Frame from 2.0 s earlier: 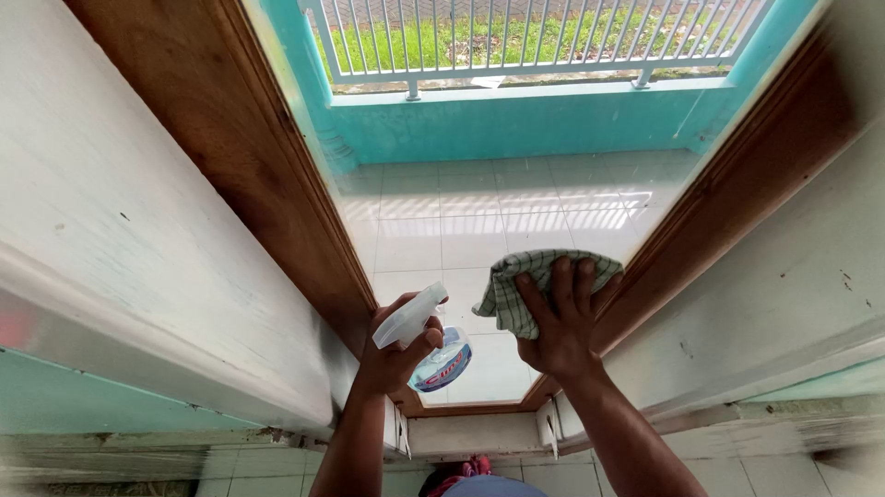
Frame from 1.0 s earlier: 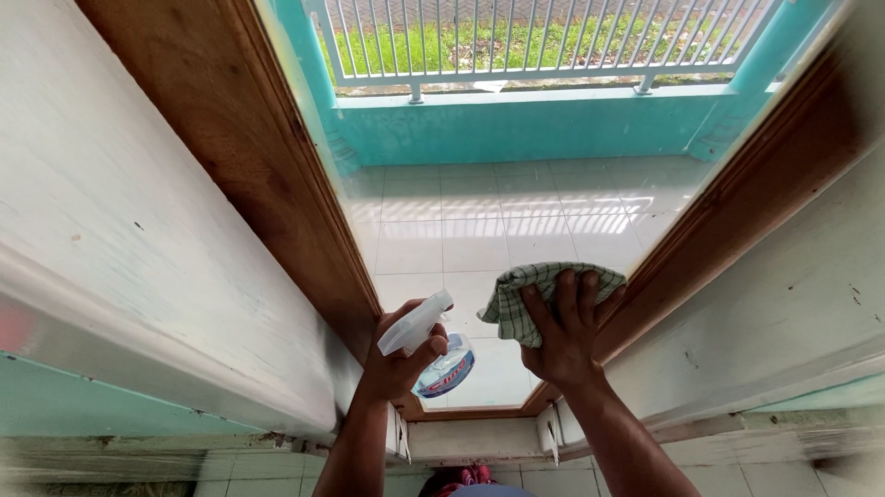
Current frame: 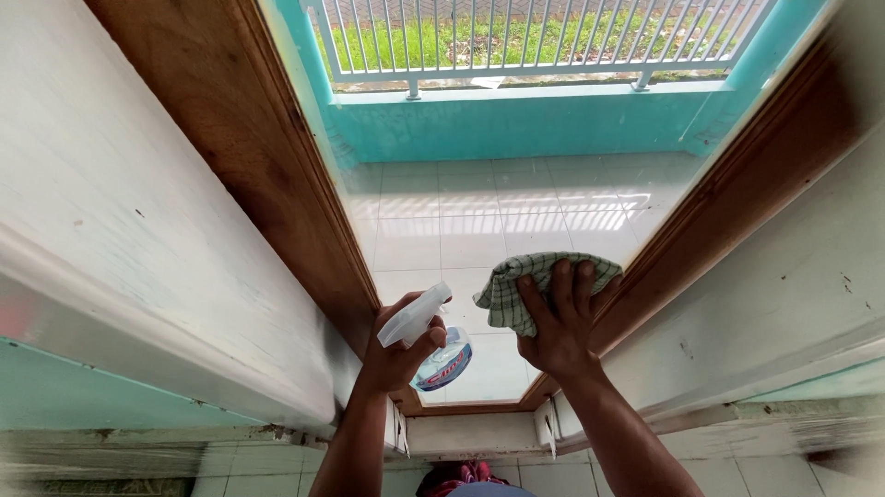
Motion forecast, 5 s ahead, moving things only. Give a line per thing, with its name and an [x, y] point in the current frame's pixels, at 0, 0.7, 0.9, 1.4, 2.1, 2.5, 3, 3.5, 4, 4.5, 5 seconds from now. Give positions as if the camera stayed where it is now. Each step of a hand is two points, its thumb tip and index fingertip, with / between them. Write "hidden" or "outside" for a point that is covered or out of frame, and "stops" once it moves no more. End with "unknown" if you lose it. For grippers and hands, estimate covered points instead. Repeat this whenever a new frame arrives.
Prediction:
right hand: [523, 305]/[518, 279] [517, 302]/[515, 271] [513, 304]/[515, 274] [515, 316]/[512, 290] [514, 311]/[515, 283] [517, 318]/[515, 291] [512, 301]/[516, 272] [515, 317]/[515, 289] [518, 307]/[520, 275] [526, 325]/[519, 292] [515, 298]/[517, 265]

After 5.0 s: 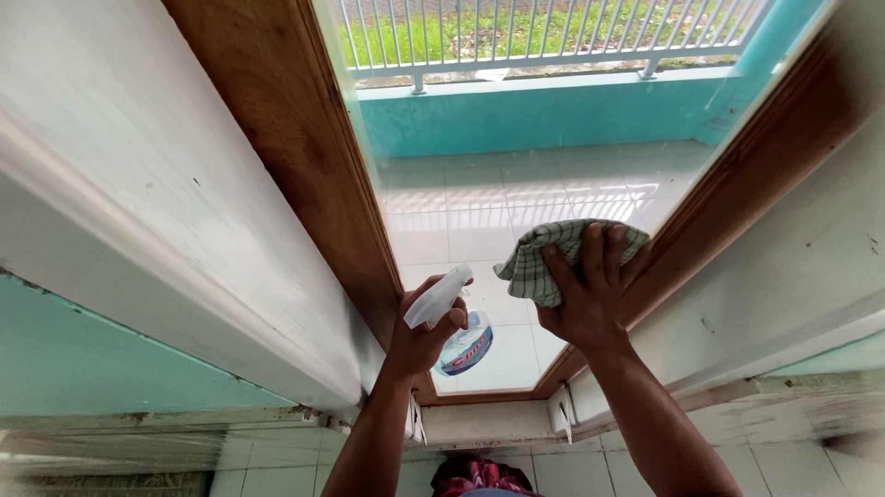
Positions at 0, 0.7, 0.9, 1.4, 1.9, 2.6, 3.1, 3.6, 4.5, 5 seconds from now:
green checkered cloth: [567, 255] [567, 268] [567, 257] [567, 275] [567, 261] [564, 274] [567, 261] [562, 283] [570, 281] [566, 265]
left hand: [464, 311]/[471, 282] [406, 334]/[479, 277] [393, 337]/[471, 277] [381, 319]/[462, 271] [385, 320]/[464, 275] [387, 322]/[471, 277] stops
right hand: [537, 279]/[540, 244] [549, 297]/[539, 258] [551, 285]/[541, 245] [552, 304]/[542, 267] [537, 282]/[540, 247] [548, 294]/[537, 261] [547, 279]/[538, 247] [542, 302]/[534, 271] [538, 298]/[542, 267] [534, 295]/[544, 251]

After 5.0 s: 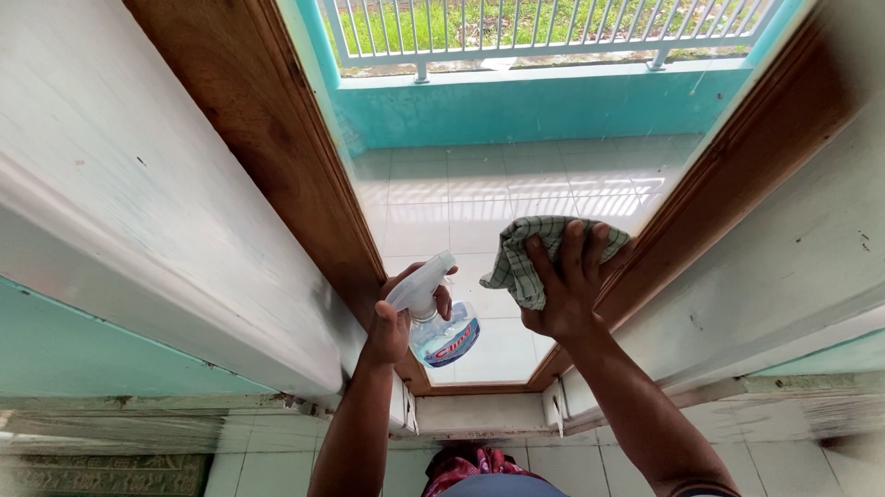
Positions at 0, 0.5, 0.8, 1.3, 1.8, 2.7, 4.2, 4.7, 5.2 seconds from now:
green checkered cloth: [550, 255] [542, 269] [544, 257] [542, 264] [544, 267] [548, 278] [549, 245] [548, 264] [547, 254]
right hand: [519, 285]/[528, 241] [517, 288]/[521, 255] [516, 275]/[522, 241] [516, 281]/[522, 251] [508, 291]/[519, 255] [511, 301]/[524, 267] [526, 260]/[522, 232] [512, 279]/[525, 247] [506, 274]/[523, 239]

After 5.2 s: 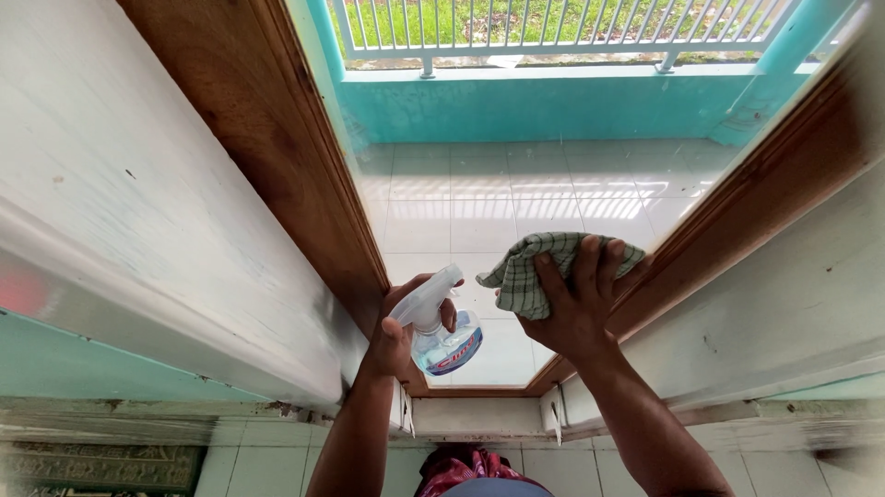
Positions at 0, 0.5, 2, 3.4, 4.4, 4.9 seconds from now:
clear spray bottle of glass cleaner: [437, 320] [437, 318] [434, 318] [436, 335] [440, 357] [437, 352]
green checkered cloth: [557, 269] [555, 280] [562, 268] [561, 279] [572, 281] [583, 271]
left hand: [375, 327]/[456, 278] [375, 331]/[456, 280] [376, 328]/[456, 280] [367, 349]/[461, 285] [469, 345]/[475, 307] [463, 344]/[470, 302]
right hand: [513, 287]/[534, 255] [517, 300]/[527, 269] [520, 295]/[534, 254] [525, 303]/[533, 265] [537, 318]/[547, 264] [538, 310]/[555, 248]

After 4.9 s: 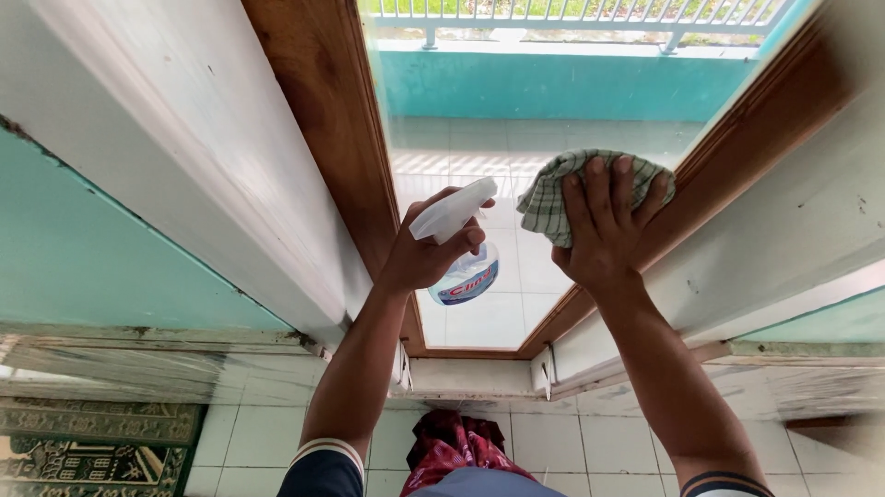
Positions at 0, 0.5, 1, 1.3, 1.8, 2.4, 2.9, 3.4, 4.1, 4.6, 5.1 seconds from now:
green checkered cloth: [589, 192] [586, 208] [583, 178] [584, 197] [598, 184] [568, 204] [567, 204] [588, 190] [590, 191] [559, 208] [574, 201]
right hand: [546, 230]/[565, 171] [546, 243]/[560, 193] [558, 203]/[546, 158] [555, 225]/[547, 183] [570, 211]/[566, 167] [533, 228]/[528, 193] [525, 231]/[520, 195] [554, 216]/[548, 178] [555, 219]/[554, 176] [533, 230]/[520, 199] [537, 232]/[539, 190]

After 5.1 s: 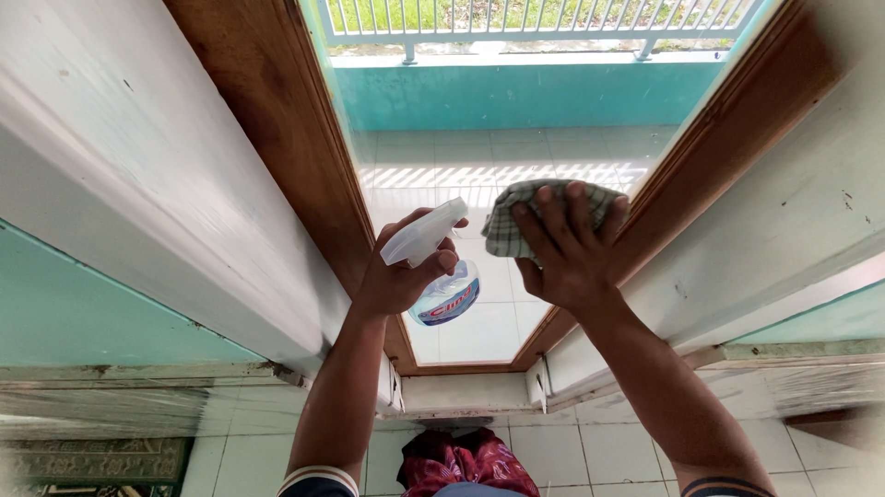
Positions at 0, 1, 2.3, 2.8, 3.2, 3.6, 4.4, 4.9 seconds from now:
green checkered cloth: [550, 215] [550, 218] [544, 224] [568, 206] [548, 221] [573, 203] [567, 206] [550, 221]
right hand: [516, 249]/[513, 206] [527, 232]/[502, 212] [518, 248]/[500, 220] [543, 224]/[528, 195] [528, 241]/[502, 216] [544, 229]/[529, 193] [542, 229]/[526, 200] [525, 241]/[502, 216]

